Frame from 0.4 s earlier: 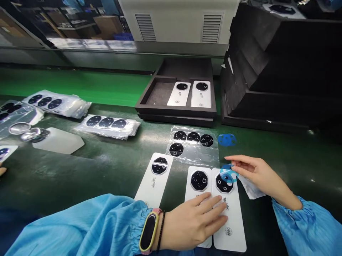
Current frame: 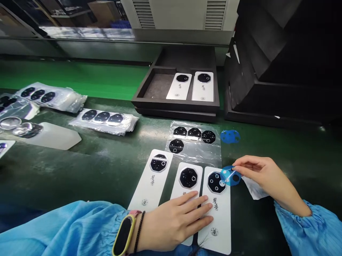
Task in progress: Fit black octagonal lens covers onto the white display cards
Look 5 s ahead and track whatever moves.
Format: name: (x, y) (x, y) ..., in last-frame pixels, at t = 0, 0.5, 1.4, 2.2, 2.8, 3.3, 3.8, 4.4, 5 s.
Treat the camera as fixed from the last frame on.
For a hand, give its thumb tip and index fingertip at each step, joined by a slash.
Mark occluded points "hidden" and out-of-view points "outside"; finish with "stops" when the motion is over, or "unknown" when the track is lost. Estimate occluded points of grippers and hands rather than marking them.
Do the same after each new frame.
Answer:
blue octagonal lens film: (230, 176) (212, 181) (212, 184) (212, 179) (222, 168) (220, 170) (212, 174) (207, 182) (207, 183)
left hand: (199, 230)/(213, 216) (199, 230)/(208, 215) (200, 213)/(210, 199) (201, 211)/(209, 195) (220, 210)/(216, 184) (218, 207)/(214, 184) (206, 216)/(206, 197) stops
right hand: (229, 167)/(230, 170) (212, 170)/(216, 178) (212, 176)/(215, 181) (212, 167)/(216, 175) (224, 158)/(226, 164) (220, 159)/(224, 166) (213, 162)/(216, 169) (207, 171)/(212, 178) (207, 171)/(211, 179)

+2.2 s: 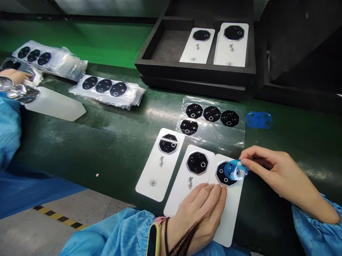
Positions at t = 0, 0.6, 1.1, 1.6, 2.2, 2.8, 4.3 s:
blue octagonal lens film: (235, 170) (251, 158) (248, 160) (236, 163) (227, 172) stops
left hand: (218, 204)/(228, 187) (238, 203)/(235, 175) (237, 199)/(234, 174) (223, 209)/(223, 187) (224, 209)/(223, 186) (223, 210)/(223, 187) (225, 211)/(225, 183)
right hand: (237, 156)/(239, 166) (256, 146)/(255, 154) (251, 147)/(253, 156) (240, 149)/(241, 157) (229, 159)/(233, 168) stops

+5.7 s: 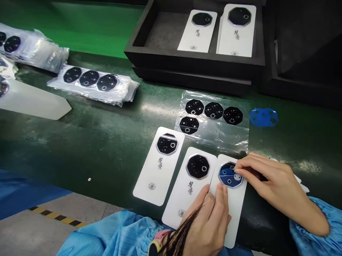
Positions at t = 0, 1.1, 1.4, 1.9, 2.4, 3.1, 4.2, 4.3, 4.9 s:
blue octagonal lens film: (230, 175) (241, 178) (234, 176) (232, 176) stops
left hand: (229, 210)/(227, 189) (229, 210)/(228, 190) (230, 211)/(228, 190) (231, 212)/(227, 189) (231, 212)/(228, 189) (230, 213)/(227, 190) (230, 208)/(230, 185) (229, 207)/(229, 185) (225, 204)/(229, 187)
right hand: (237, 164)/(235, 172) (249, 166)/(250, 177) (240, 160)/(240, 171) (236, 161)/(236, 171) (236, 161)/(235, 171) (236, 161)/(234, 170) stops

